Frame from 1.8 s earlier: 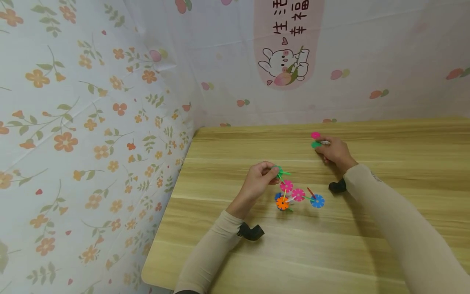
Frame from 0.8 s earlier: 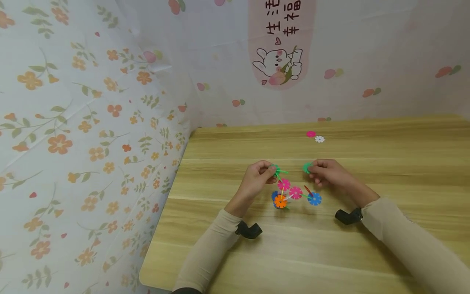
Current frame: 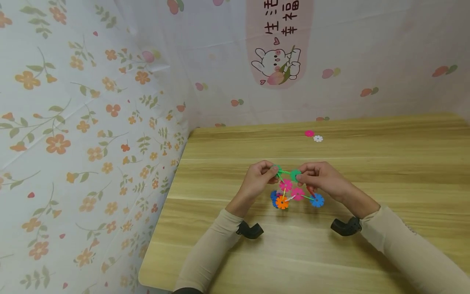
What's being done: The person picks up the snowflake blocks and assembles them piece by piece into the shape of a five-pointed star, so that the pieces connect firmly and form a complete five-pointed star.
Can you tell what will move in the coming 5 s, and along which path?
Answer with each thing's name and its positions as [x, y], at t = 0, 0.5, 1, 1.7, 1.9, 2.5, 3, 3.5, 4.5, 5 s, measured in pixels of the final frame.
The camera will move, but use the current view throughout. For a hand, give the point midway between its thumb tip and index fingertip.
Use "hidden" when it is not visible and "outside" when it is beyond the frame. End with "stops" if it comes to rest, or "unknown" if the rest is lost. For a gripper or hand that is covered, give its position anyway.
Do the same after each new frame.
multicolored snowflake block star assembly: [293, 190] [292, 190] [293, 190] [293, 193] [293, 192] [285, 193] [261, 197] [256, 203] [262, 206] [271, 206]
green snowflake disc: [296, 176] [295, 175] [293, 175] [291, 176] [290, 176] [280, 177] [258, 181] [254, 189] [262, 191] [271, 191]
blue and pink snowflake block section: hidden hidden hidden hidden hidden hidden [275, 196] [275, 196] [280, 187] [285, 175]
left hand: [281, 170] [280, 170] [280, 170] [280, 173] [279, 173] [279, 178] [256, 183] [254, 189] [262, 192] [270, 191]
right hand: [301, 178] [299, 177] [297, 176] [296, 172] [295, 172] [288, 169] [288, 175] [279, 188] [284, 188] [287, 177]

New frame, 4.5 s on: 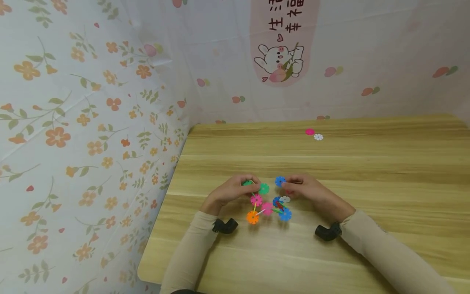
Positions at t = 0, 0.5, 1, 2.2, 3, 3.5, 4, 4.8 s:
multicolored snowflake block star assembly: [263, 203] [272, 203] [278, 199] [288, 197] [285, 198] [286, 198] [284, 197] [289, 198]
green snowflake disc: [264, 189] [272, 189] [276, 185] [284, 186] [275, 190] [276, 190] [273, 190] [279, 189]
white snowflake disc: [318, 136] [318, 136] [318, 136] [318, 136] [318, 136] [318, 136] [319, 143] [294, 177]
blue and pink snowflake block section: [281, 185] [286, 172] [287, 172] [289, 174] [273, 177] [273, 176] [271, 176] [276, 174]
left hand: [263, 189] [272, 188] [277, 185] [285, 182] [275, 170] [275, 170] [272, 169] [278, 169]
right hand: [285, 186] [289, 175] [290, 174] [291, 175] [315, 135] [322, 134] [320, 149] [298, 175]

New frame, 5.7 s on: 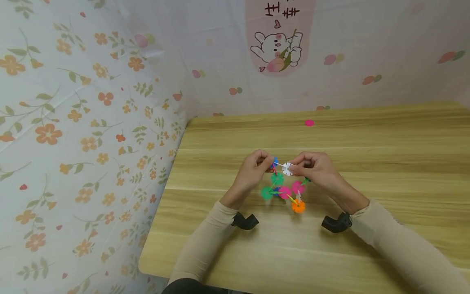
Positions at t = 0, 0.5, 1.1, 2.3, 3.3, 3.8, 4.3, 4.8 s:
multicolored snowflake block star assembly: [287, 189] [269, 188] [253, 201] [285, 193] [287, 188] [290, 198] [284, 190] [282, 191]
green snowflake disc: [278, 179] [260, 181] [247, 191] [275, 189] [278, 187] [282, 201] [278, 196] [275, 196]
white snowflake disc: [288, 169] [273, 172] [261, 188] [286, 176] [284, 172] [282, 187] [275, 182] [273, 182]
blue and pink snowflake block section: [274, 166] [260, 164] [252, 175] [269, 172] [267, 172] [268, 197] [262, 193] [261, 194]
blue and green snowflake block section: [278, 192] [278, 192] [279, 191] [300, 166] [295, 161] [284, 171] [275, 167] [273, 168]
left hand: [277, 160] [270, 168] [258, 183] [283, 176] [285, 173] [290, 173] [280, 167] [275, 173]
right hand: [293, 167] [288, 167] [282, 193] [300, 168] [296, 163] [286, 168] [312, 121] [316, 120]

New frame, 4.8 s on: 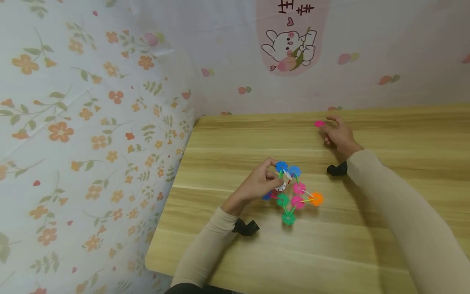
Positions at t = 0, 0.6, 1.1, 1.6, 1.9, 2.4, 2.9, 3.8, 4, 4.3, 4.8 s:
multicolored snowflake block star assembly: [291, 194] [290, 193] [290, 193] [294, 191] [297, 191] [299, 193] [299, 194] [299, 192] [299, 193] [298, 193] [302, 188]
green snowflake disc: [283, 199] [281, 199] [281, 200] [285, 198] [288, 197] [291, 199] [293, 200] [292, 200] [292, 201] [290, 201] [293, 198]
pink snowflake disc: [319, 124] [320, 128] [313, 143] [314, 160] [312, 172] [312, 181] [311, 179] [308, 179] [308, 180] [308, 181] [304, 176]
left hand: [285, 175] [284, 172] [288, 173] [292, 170] [295, 168] [296, 171] [297, 171] [299, 174] [300, 175] [298, 178] [294, 175]
right hand: [328, 121] [322, 129] [316, 143] [313, 158] [310, 171] [307, 183] [306, 181] [310, 156] [301, 163] [303, 171] [316, 165]

